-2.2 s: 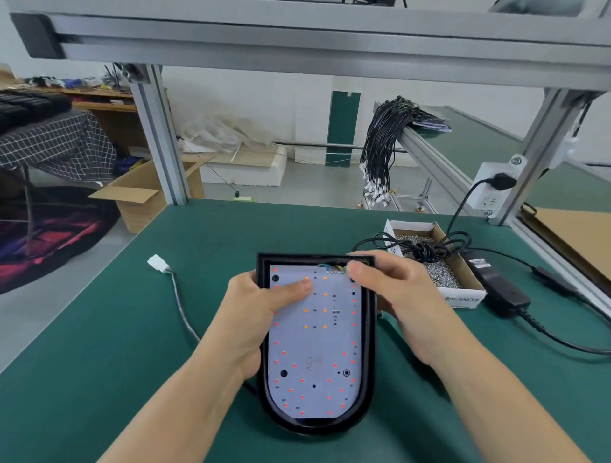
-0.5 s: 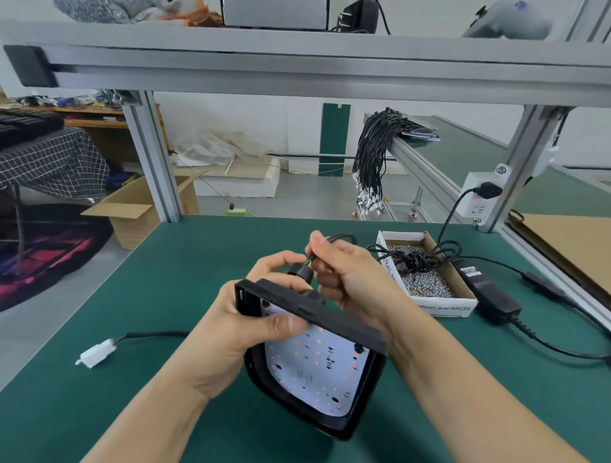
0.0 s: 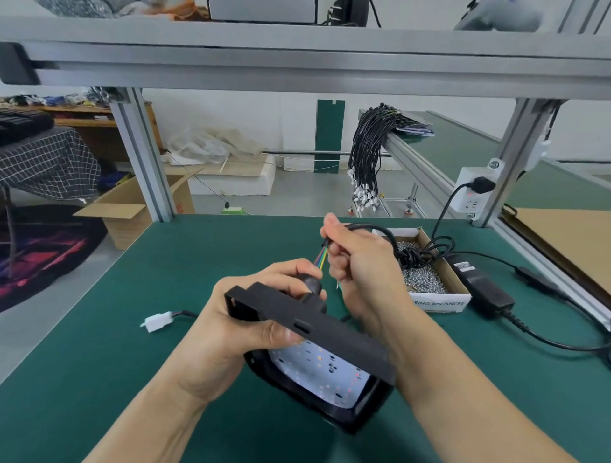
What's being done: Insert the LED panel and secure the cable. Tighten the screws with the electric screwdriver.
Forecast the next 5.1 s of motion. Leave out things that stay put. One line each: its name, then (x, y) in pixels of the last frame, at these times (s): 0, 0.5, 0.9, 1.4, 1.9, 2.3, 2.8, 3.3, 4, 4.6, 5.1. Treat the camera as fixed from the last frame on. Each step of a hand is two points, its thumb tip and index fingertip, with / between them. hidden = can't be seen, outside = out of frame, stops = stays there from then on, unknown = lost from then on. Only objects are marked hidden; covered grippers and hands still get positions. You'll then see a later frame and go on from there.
black lamp housing with LED panel: (313, 358) (315, 331) (311, 341) (308, 333) (313, 336) (315, 337) (312, 334) (295, 320) (283, 324) (296, 317) (283, 327)
black cable with white connector: (361, 227) (369, 225) (368, 235) (361, 234) (373, 237) (374, 235) (375, 240) (359, 224) (352, 228) (366, 334) (360, 307)
teal electric screwdriver: (407, 361) (407, 361) (407, 361) (407, 361) (407, 361) (407, 361) (407, 361) (407, 361) (407, 361) (407, 361) (388, 325)
left hand: (312, 335)/(318, 296) (311, 309)/(312, 284) (305, 316)/(305, 290) (311, 323)/(310, 287) (311, 323)/(299, 298) (321, 326)/(307, 296) (319, 314)/(299, 295) (304, 293)/(301, 258) (279, 280)/(280, 256) (298, 270)/(296, 258) (278, 288)/(271, 289)
right hand: (322, 216)/(323, 235) (319, 231)/(314, 250) (314, 248)/(325, 265) (316, 248)/(297, 275) (325, 270)/(315, 276) (326, 271)/(310, 279) (315, 275)/(306, 290) (323, 288)/(309, 253) (290, 286)/(269, 250) (304, 276)/(288, 246) (389, 357)/(395, 329)

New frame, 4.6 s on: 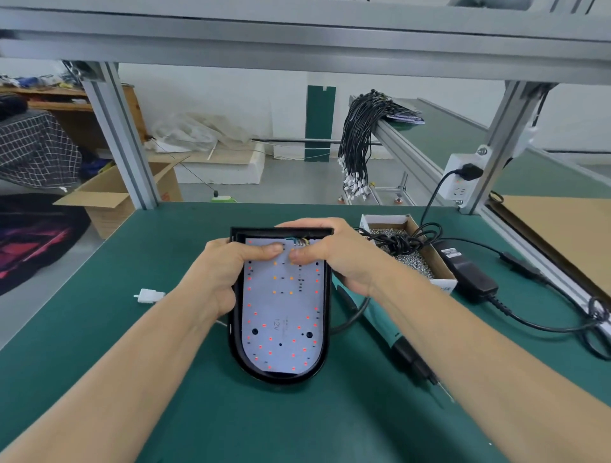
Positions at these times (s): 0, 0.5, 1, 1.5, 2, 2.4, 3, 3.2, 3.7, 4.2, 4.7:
black lamp housing with LED panel: (282, 304) (270, 315) (217, 263) (309, 325) (339, 335) stops
black cable with white connector: (353, 320) (348, 293) (305, 270) (377, 298) (379, 306) stops
teal electric screwdriver: (382, 325) (375, 311) (459, 299) (509, 219) (572, 188) (580, 191) outside (606, 150) (554, 157) (557, 160) (539, 175)
small silver screw: hidden hidden hidden hidden hidden hidden (412, 247) (392, 257) (379, 263) (382, 265) (371, 263)
left hand: (285, 257)/(283, 246) (266, 276)/(258, 277) (204, 226)/(209, 232) (295, 283)/(281, 273) (415, 255)/(425, 260) (408, 266)/(415, 274) (408, 254)/(410, 241) (388, 271)/(384, 256) (381, 278)/(377, 264) (382, 281)/(381, 266) (370, 276)/(371, 263)
right hand: (291, 263)/(275, 232) (376, 343)/(382, 315) (440, 337)/(456, 327) (463, 241)/(471, 230) (494, 212)/(516, 204) (496, 216)/(522, 215) (540, 169)/(562, 179) (533, 138)/(551, 163) (481, 147)/(510, 167) (481, 151)/(511, 168) (472, 162)/(501, 186)

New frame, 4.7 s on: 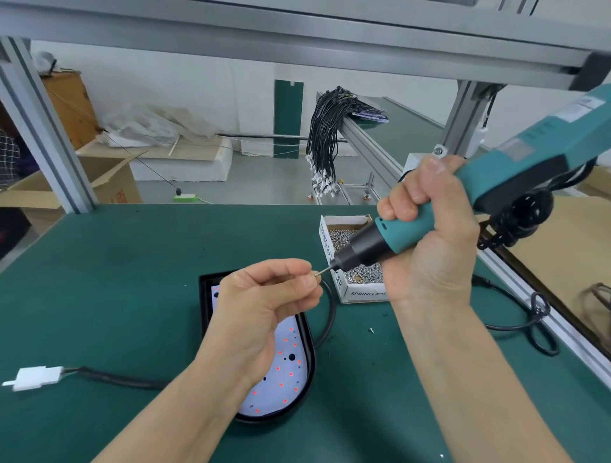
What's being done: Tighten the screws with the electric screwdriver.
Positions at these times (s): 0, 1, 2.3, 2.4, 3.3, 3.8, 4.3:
black lamp housing with LED panel: (282, 353) (282, 353) (282, 353) (254, 343) (257, 344) (259, 344) (263, 345)
teal electric screwdriver: (473, 186) (450, 203) (423, 204) (405, 207) (363, 206) (338, 196) (360, 208)
small silver screw: (316, 275) (308, 275) (291, 287) (286, 290) stops
left hand: (315, 289)/(316, 274) (308, 282)/(308, 266) (229, 270)/(185, 254) (246, 292)/(199, 277) (255, 307)/(248, 291) (257, 307)/(249, 290) (258, 307)/(253, 295)
right hand: (416, 165)/(444, 192) (405, 177)/(424, 201) (365, 193)/(391, 215) (350, 199)/(375, 219) (316, 208)/(337, 217) (306, 197)/(312, 209) (313, 224)/(329, 224)

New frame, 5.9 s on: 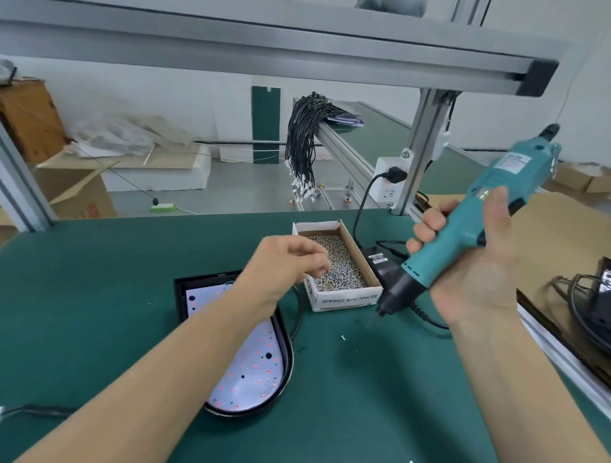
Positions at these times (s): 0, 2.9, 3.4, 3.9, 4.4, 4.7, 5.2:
teal electric screwdriver: (468, 224) hidden hidden (372, 195) (367, 201) (367, 205) (360, 204)
small silver screw: (327, 264) (228, 285) (229, 284) (233, 284) (237, 288) (233, 283) (221, 295)
left hand: (327, 261)/(330, 257) (226, 299)/(224, 280) (224, 298)/(224, 276) (232, 298)/(230, 279) (231, 303)/(232, 284) (237, 296)/(234, 281) (218, 313)/(226, 295)

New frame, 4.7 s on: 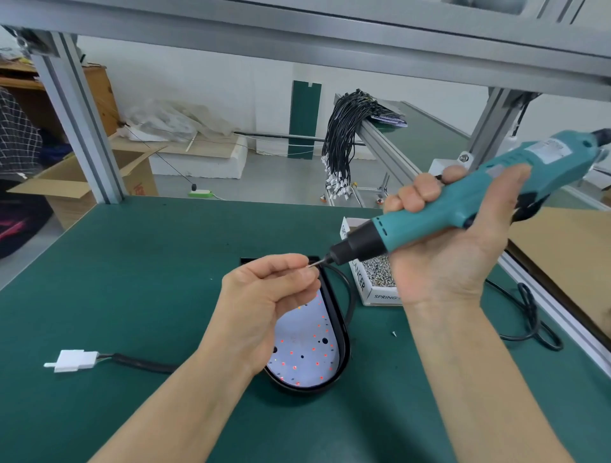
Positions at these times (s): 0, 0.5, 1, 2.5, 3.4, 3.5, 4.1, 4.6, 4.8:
black lamp housing with LED panel: (301, 330) (301, 330) (301, 330) (301, 330) (291, 323) (292, 324) (288, 324) (291, 311) (309, 327)
teal electric screwdriver: (458, 202) (458, 201) (459, 200) (401, 209) (343, 212) (339, 208) (334, 199) (459, 177) (494, 202)
small silver screw: (311, 266) (305, 275) (306, 276) (280, 272) (256, 287) (255, 286) (246, 285) hidden hidden
left hand: (314, 279)/(312, 265) (304, 291)/(306, 276) (309, 293)/(313, 279) (245, 278)/(220, 256) (274, 310)/(264, 306) (275, 310)/(265, 306) (273, 309)/(265, 309) (285, 290)/(263, 281) (330, 235)/(322, 213)
right hand: (508, 164)/(446, 181) (402, 206)/(444, 177) (403, 204)/(443, 173) (348, 213)/(383, 194) (302, 225)/(327, 203) (296, 222)/(319, 199) (301, 223)/(305, 200) (447, 158)/(447, 161) (525, 169)/(489, 184)

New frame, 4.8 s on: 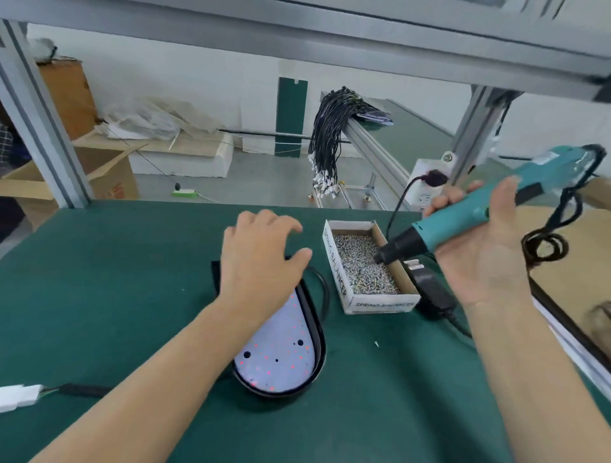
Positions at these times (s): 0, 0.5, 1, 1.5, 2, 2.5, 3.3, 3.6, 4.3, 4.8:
teal electric screwdriver: (477, 208) (519, 218) (528, 216) (451, 207) (437, 205) (435, 207) (430, 209) (432, 206) (434, 186) (442, 193)
small silver screw: hidden hidden (358, 252) (289, 280) (282, 281) (275, 285) (282, 290) (283, 290) (286, 297) (287, 295)
left hand: (307, 242)/(299, 219) (357, 272)/(355, 278) (348, 251)/(356, 249) (288, 285)/(297, 279) (282, 287)/(290, 282) (277, 289)/(284, 284) (278, 294)/(289, 293) (280, 292)/(289, 289) (284, 300)/(294, 296) (286, 298)/(296, 293)
right hand: (509, 174)/(471, 188) (532, 187)/(508, 205) (565, 174)/(521, 194) (495, 173)/(434, 186) (480, 171)/(425, 184) (479, 168)/(420, 184) (466, 175)/(411, 189) (473, 169)/(416, 186) (364, 201)/(396, 167) (373, 203)/(410, 175)

